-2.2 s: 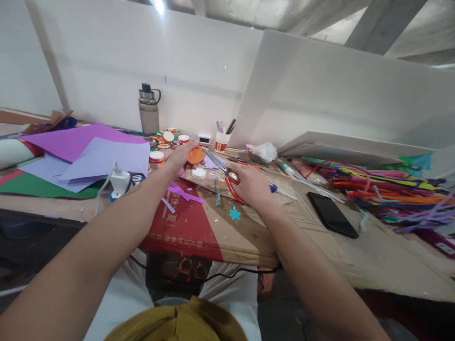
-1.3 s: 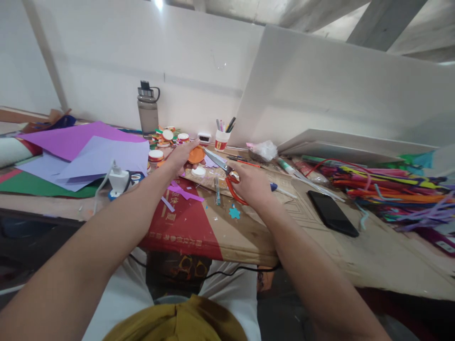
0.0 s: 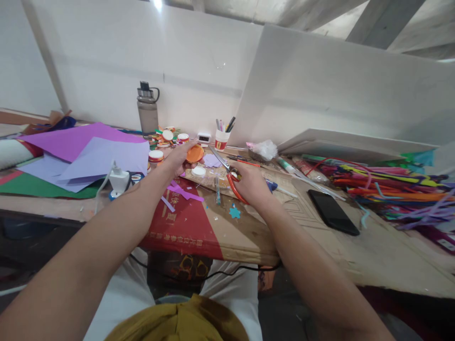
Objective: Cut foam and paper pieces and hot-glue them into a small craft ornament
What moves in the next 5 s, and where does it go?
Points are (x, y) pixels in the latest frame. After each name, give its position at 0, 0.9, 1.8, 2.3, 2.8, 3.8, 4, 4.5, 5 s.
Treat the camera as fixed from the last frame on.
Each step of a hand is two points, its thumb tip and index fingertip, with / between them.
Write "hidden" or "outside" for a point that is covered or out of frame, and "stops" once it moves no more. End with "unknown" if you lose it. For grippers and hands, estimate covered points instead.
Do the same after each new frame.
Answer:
scissors with red and yellow handles: (229, 171) (230, 185) (236, 190) (236, 190) (236, 190) (234, 165) (233, 166) (230, 170) (230, 168)
round orange foam ornament: (195, 153) (208, 159) (220, 174) (209, 162) (208, 156) (192, 145) (192, 146) (196, 149) (196, 151)
left hand: (200, 138)/(200, 149) (210, 151)/(219, 152) (226, 165)/(229, 171) (212, 150)/(220, 155) (211, 152)/(217, 147) (182, 126)/(197, 137) (183, 127)/(197, 140) (190, 130)/(199, 142) (191, 131)/(201, 143)
right hand: (233, 175)/(226, 166) (234, 188)/(234, 185) (233, 167)/(231, 170) (224, 184)/(217, 188) (236, 169)/(233, 175) (234, 176)/(228, 154) (234, 173)/(230, 159) (232, 175)/(227, 162) (233, 175)/(228, 162)

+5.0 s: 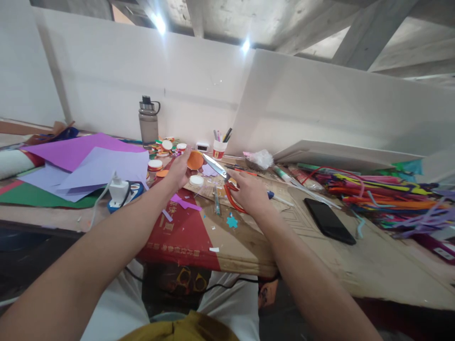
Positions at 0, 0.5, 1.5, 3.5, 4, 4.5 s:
scissors with red and yellow handles: (227, 178) (227, 179) (227, 177) (233, 183) (235, 175) (238, 172)
round orange foam ornament: (195, 161) (195, 162) (196, 162) (199, 160) (209, 164) (213, 168)
left hand: (191, 142)/(199, 153) (190, 142)/(200, 154) (190, 144)/(201, 155) (194, 144)/(205, 155) (209, 156)/(215, 155) (211, 159)/(218, 160)
right hand: (231, 184)/(226, 172) (231, 185)/(226, 173) (230, 185)/(227, 172) (232, 184)/(228, 177) (223, 179)/(224, 171) (221, 176)/(224, 172)

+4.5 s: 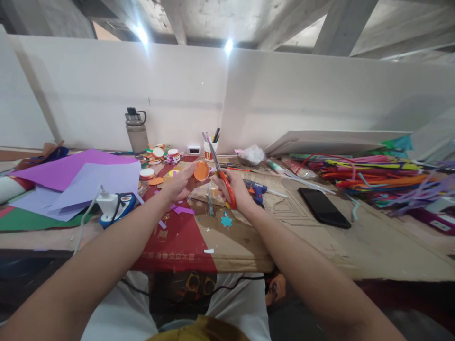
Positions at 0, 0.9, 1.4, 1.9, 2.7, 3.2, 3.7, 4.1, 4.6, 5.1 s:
scissors with red and yellow handles: (221, 173) (231, 172) (226, 169) (223, 171) (212, 186) (206, 189) stops
round orange foam ornament: (201, 171) (211, 176) (207, 185) (207, 186) (186, 169) (183, 168) (184, 168) (186, 168) (186, 168) hidden
left hand: (197, 162)/(205, 162) (204, 167)/(206, 167) (203, 167)/(205, 172) (208, 169)/(216, 183) (180, 154)/(190, 158) (179, 151)/(191, 155) (178, 152)/(194, 156) stops
right hand: (210, 178)/(214, 173) (218, 172)/(226, 170) (213, 178)/(221, 166) (214, 179)/(218, 165) (205, 184)/(211, 194) (199, 194)/(209, 202) (200, 193)/(211, 203) (203, 188)/(209, 200) (203, 193)/(210, 200) (199, 193)/(212, 202)

